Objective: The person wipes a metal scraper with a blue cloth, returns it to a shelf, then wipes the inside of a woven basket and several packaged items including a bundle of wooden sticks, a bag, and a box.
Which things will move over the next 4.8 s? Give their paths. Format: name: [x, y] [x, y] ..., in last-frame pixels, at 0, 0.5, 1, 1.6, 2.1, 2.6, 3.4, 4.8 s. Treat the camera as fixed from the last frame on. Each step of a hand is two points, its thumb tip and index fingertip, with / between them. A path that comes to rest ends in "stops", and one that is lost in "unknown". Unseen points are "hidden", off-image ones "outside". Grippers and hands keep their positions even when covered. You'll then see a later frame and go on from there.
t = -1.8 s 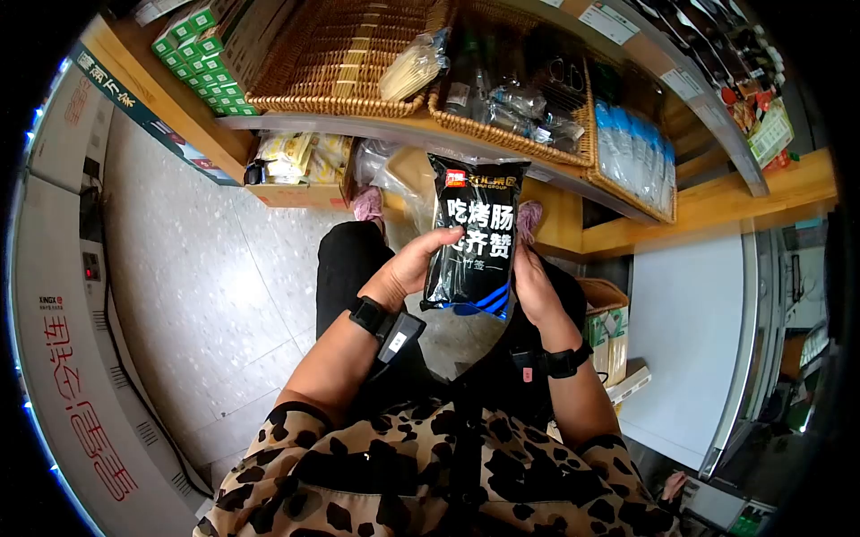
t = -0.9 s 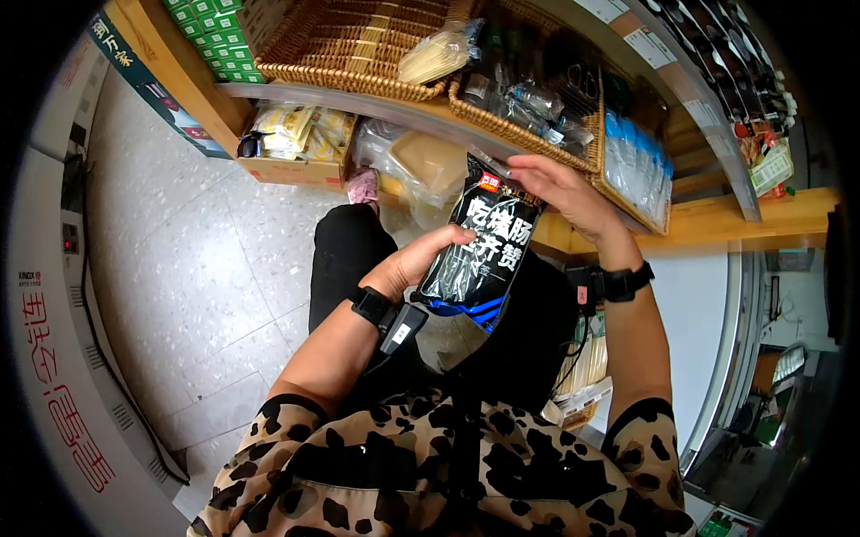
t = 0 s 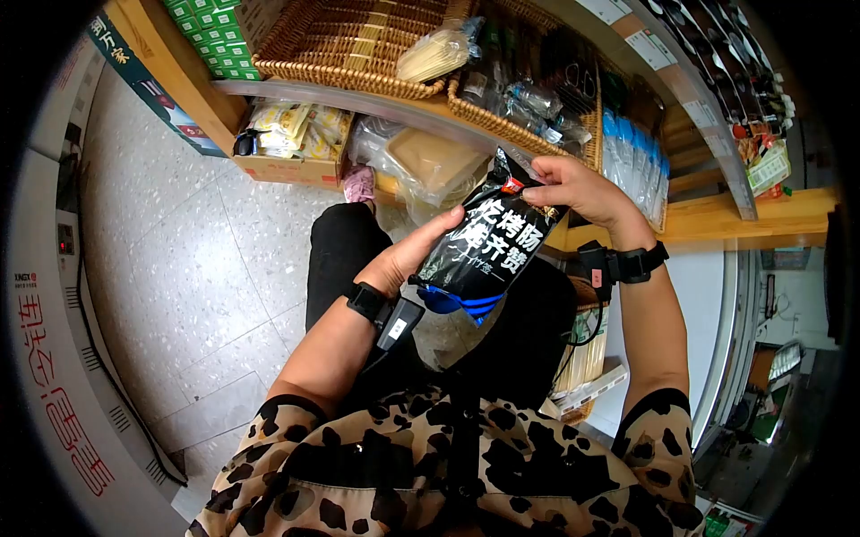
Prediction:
black-fronted pack of bamboo skewers: [492, 242] [510, 184] [481, 98] [420, 25] [402, 43] [409, 49] [420, 44] [420, 44]
blue cloth: [441, 301] [444, 262] [439, 232] [426, 221] [422, 214] [423, 213] [467, 243] [475, 274]
left hand: [459, 204]/[485, 221] [419, 171]/[469, 200] [397, 171]/[442, 183] [394, 170]/[433, 176] [390, 169]/[426, 173] [389, 167]/[425, 169] [439, 189]/[461, 192] [472, 217]/[487, 228]
right hand: [524, 196]/[545, 194] [563, 127]/[553, 123] [542, 53]/[534, 53] [443, 3]/outside [412, 23]/[415, 3] [427, 33]/[430, 20] [659, 303]/[651, 296] [557, 414]/[558, 416]

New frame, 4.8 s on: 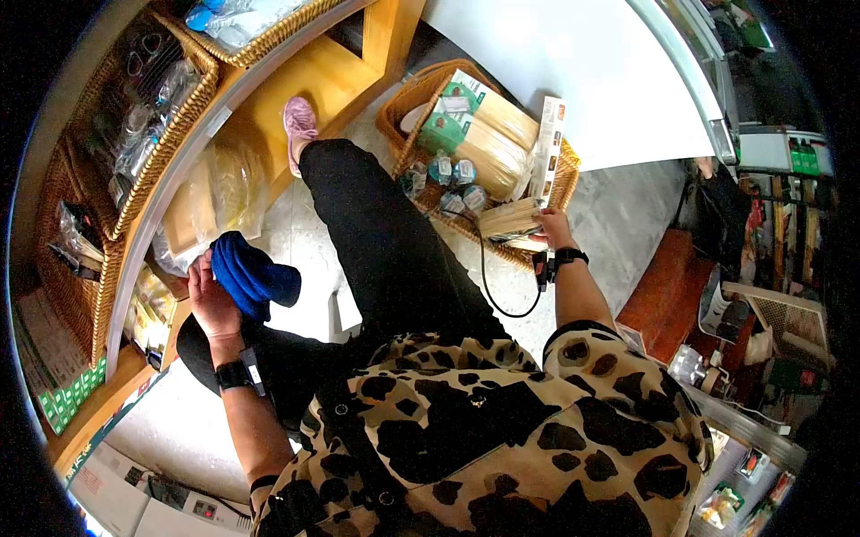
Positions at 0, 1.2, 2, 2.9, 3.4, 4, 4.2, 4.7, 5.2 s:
black-fronted pack of bamboo skewers: [511, 219] [205, 284] [193, 279] [227, 307] [212, 299] [185, 282] [181, 291] [162, 304] [171, 290]
blue cloth: [253, 275] [251, 341] [255, 320] [144, 296] [172, 273] [189, 244] [159, 269] [159, 307] [227, 314]
left hand: [193, 268]/[209, 250] [184, 299]/[210, 266] [183, 298]/[197, 265] [204, 299]/[197, 263] [216, 311]/[209, 273] [170, 290]/[183, 264] [169, 288]/[180, 264] [148, 308]/[158, 274] [154, 300]/[168, 270]
right hand: [532, 214]/[536, 212] [172, 229]/[169, 222] [196, 222]/[201, 225] [163, 321]/[145, 300] [151, 281]/[142, 249] [163, 230]/[164, 207] [192, 306]/[156, 283] [200, 311]/[161, 308] [181, 294]/[179, 261]

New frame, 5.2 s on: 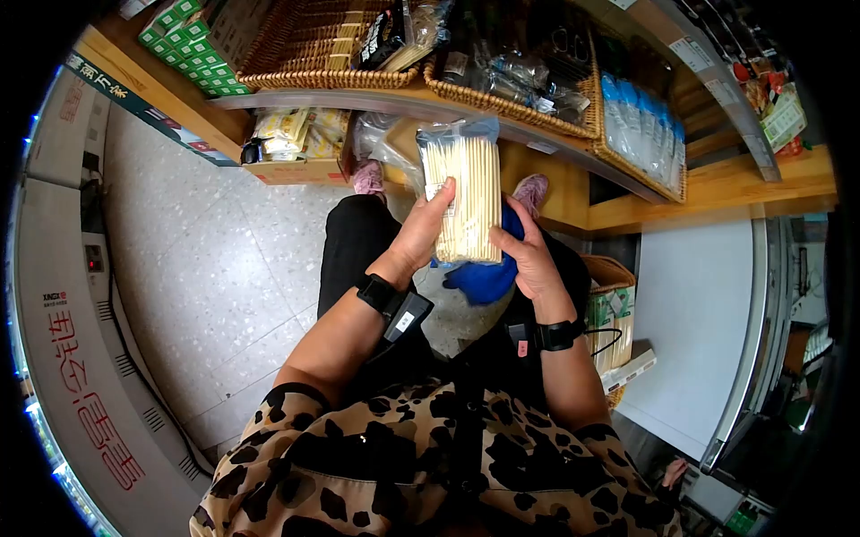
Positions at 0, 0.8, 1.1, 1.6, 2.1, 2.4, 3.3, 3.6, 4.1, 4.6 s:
black-fronted pack of bamboo skewers: [462, 195] [448, 203] [452, 196] [440, 191] [430, 182] [484, 217] [517, 193] [496, 168] [456, 151] [421, 146]
blue cloth: [489, 273] [452, 179] [482, 194] [456, 270] [466, 283] [490, 263] [482, 249] [467, 229] [425, 234] [399, 223]
left hand: [450, 179]/[471, 181] [421, 172]/[472, 178] [435, 175]/[477, 188] [409, 166]/[457, 172] [404, 166]/[424, 163] [480, 209]/[467, 173] [436, 174]/[443, 166] [429, 190]/[452, 167] [394, 181]/[431, 172] [366, 185]/[396, 164]
right hand: [497, 223]/[495, 196] [443, 240]/[442, 202] [476, 178]/[484, 146] [474, 204]/[473, 210] [475, 249]/[465, 246] [506, 211]/[495, 199] [545, 179]/[529, 170] [538, 160]/[517, 145] [479, 142]/[457, 138] [501, 108]/[471, 99]

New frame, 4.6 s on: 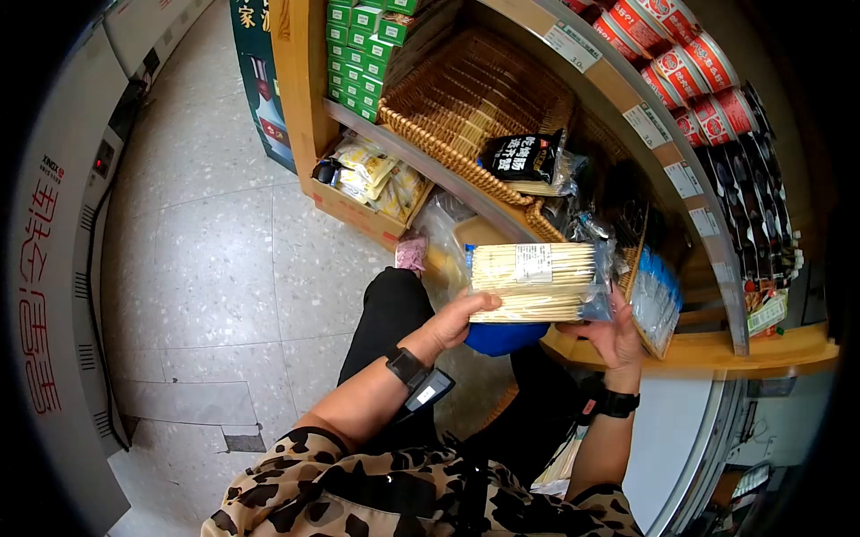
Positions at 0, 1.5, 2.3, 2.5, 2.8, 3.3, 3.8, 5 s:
black-fronted pack of bamboo skewers: [537, 282] [497, 138] [497, 139] [495, 140] [507, 142] stops
black-fronted pack of bamboo skewers: hidden hidden hidden hidden hidden hidden [553, 506] [506, 498]
blue cloth: [505, 337] [500, 304] [503, 306] [502, 307] [503, 308] [524, 344] [521, 368] [509, 370]
left hand: [498, 299]/[513, 287] [487, 269]/[506, 273] [492, 273]/[510, 277] [493, 273]/[511, 278] [493, 276]/[508, 279] [534, 339]/[531, 317] [531, 355]/[528, 347] [523, 349]/[520, 349]
right hand: [634, 308]/[594, 270] [512, 121]/[528, 121] [518, 124]/[536, 100] [521, 146]/[522, 133] [552, 157]/[552, 145] [543, 344]/[543, 330] [622, 460]/[622, 456] [528, 513]/[525, 516]

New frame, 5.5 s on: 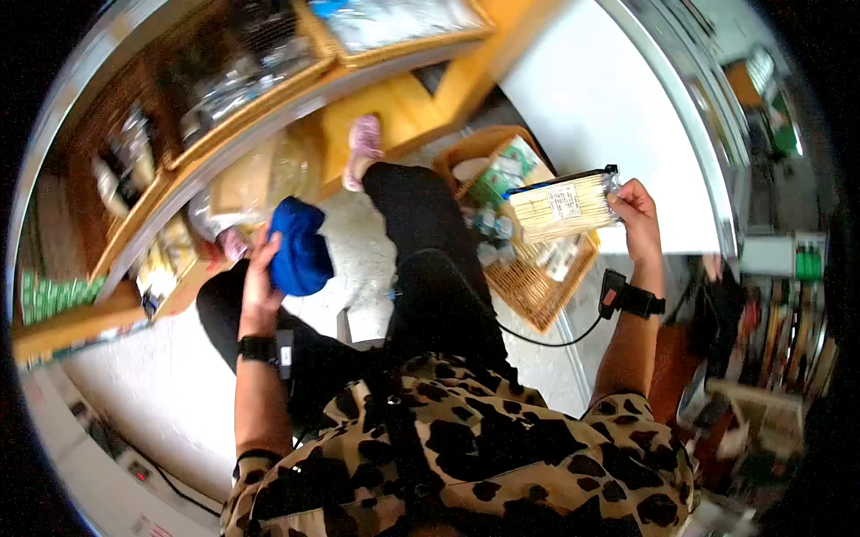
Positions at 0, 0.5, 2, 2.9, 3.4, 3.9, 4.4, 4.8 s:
black-fronted pack of bamboo skewers: [563, 205] [279, 261] [249, 242] [246, 250] [240, 248] [217, 248] [201, 249] [197, 254]
blue cloth: [300, 247] hidden [309, 197] [213, 229] [240, 204] [284, 274] [250, 262] [250, 259]
left hand: [276, 235]/[281, 215] [231, 258]/[265, 234] [216, 261]/[241, 237] [214, 249]/[238, 227] [206, 252]/[234, 229] [187, 260]/[210, 233] [180, 264]/[198, 235] [175, 270]/[192, 238]
right hand: [610, 197]/[621, 203] [240, 212]/[249, 201] [303, 162]/[301, 160] [212, 210]/[208, 193] [226, 214]/[244, 180] [263, 253]/[268, 230] [229, 232]/[229, 230] [233, 235]/[234, 229]

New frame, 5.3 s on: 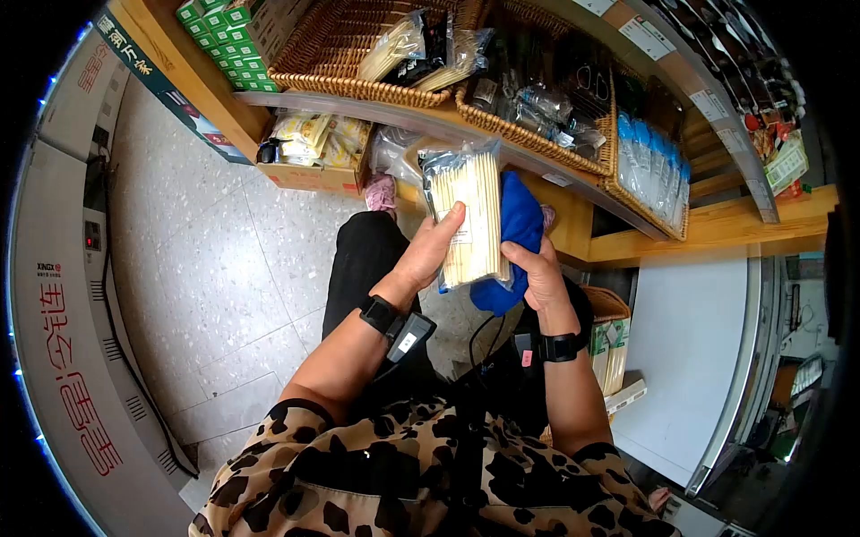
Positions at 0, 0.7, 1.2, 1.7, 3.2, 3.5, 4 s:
black-fronted pack of bamboo skewers: [466, 216] [461, 201] [466, 236] [477, 238] [443, 220] [434, 211] [436, 209]
blue cloth: [516, 239] [441, 244] [510, 193] [525, 204] [486, 250] [499, 261] [527, 253]
left hand: [459, 204]/[477, 206] [464, 227]/[472, 208] [441, 203]/[479, 214] [479, 230]/[483, 210] [430, 197]/[462, 203] [412, 186]/[444, 183] [408, 184]/[442, 184]
right hand: [508, 245]/[504, 215] [454, 280]/[461, 225] [500, 200]/[499, 177] [509, 211]/[521, 191] [486, 286]/[494, 234] [498, 294]/[507, 247] [531, 274]/[540, 233]

